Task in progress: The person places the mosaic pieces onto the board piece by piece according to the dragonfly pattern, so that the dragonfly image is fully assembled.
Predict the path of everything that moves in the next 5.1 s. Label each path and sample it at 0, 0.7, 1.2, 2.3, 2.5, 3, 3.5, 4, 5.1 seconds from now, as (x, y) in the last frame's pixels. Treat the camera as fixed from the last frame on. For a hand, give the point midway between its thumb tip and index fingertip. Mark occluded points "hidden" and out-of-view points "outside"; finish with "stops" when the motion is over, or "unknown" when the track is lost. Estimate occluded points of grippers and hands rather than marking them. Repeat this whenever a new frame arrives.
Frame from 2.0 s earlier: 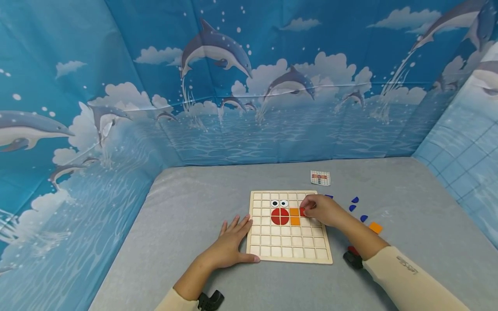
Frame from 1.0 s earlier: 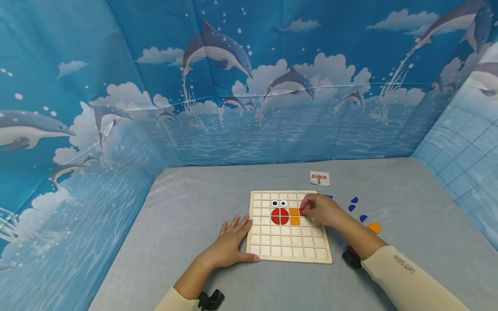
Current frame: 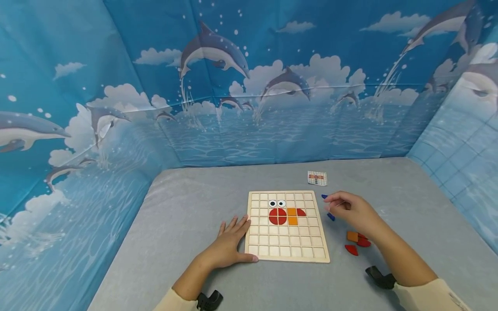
red quarter-circle tile: (352, 250) (352, 250) (351, 249) (356, 250) (353, 245) (336, 230) (319, 222) (310, 222) (302, 221)
right hand: (332, 204) (351, 231) (355, 247) (360, 252) (356, 246) (341, 232) (325, 222) (318, 221) (311, 221)

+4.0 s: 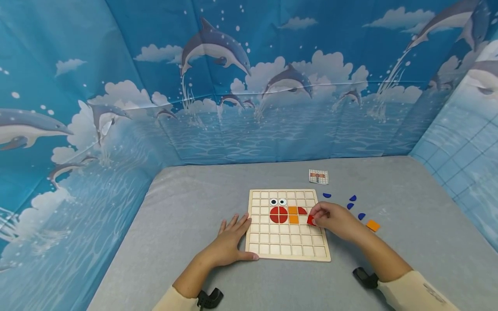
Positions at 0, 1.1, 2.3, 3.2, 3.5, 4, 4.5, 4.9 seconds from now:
right hand: (319, 219) (312, 219) (318, 208) (350, 214) (357, 223) (360, 235) stops

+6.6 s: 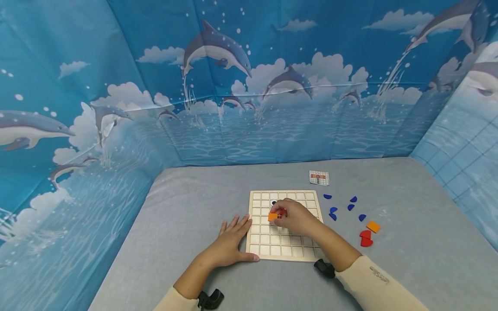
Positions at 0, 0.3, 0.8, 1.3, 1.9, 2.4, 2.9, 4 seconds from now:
right hand: (280, 219) (275, 220) (273, 222) (272, 222) (272, 218) (282, 204) (307, 196) (363, 202)

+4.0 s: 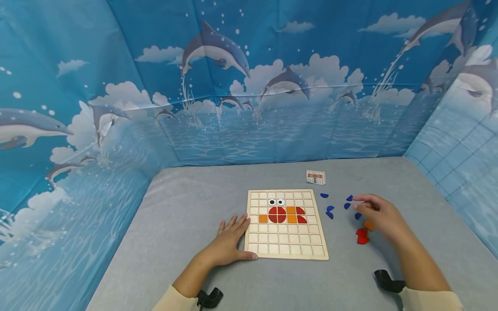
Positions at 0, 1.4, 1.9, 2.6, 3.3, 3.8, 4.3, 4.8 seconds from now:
orange square tile: (369, 225) (370, 224) (370, 224) (356, 210) (307, 209) (281, 208) (267, 208) (264, 208)
right hand: (359, 200) (374, 223) (374, 222) (361, 211) (314, 211) (288, 209) (276, 209) (272, 209)

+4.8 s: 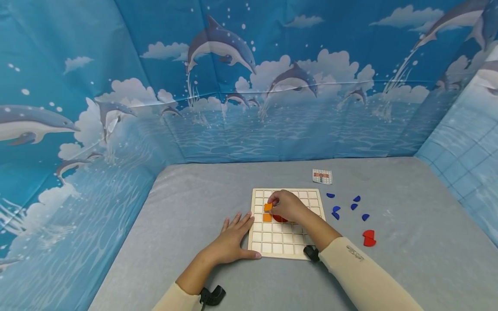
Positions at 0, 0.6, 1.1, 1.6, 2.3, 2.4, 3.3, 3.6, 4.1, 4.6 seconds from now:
right hand: (277, 209) (276, 210) (276, 209) (278, 206) (295, 191) (300, 189) (346, 195) (358, 207) (366, 223) (374, 232)

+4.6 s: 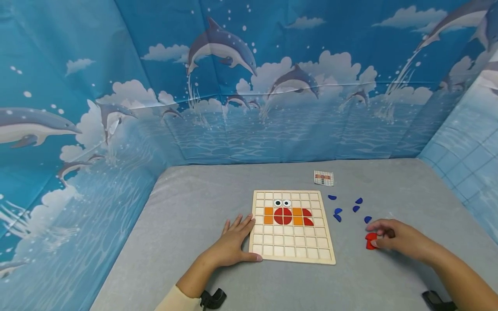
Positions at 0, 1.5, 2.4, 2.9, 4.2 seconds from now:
red quarter-circle tile: (371, 237) (376, 233) (337, 218) (308, 215) (262, 220)
right hand: (376, 235) (377, 234) (340, 218) (314, 215) (271, 217)

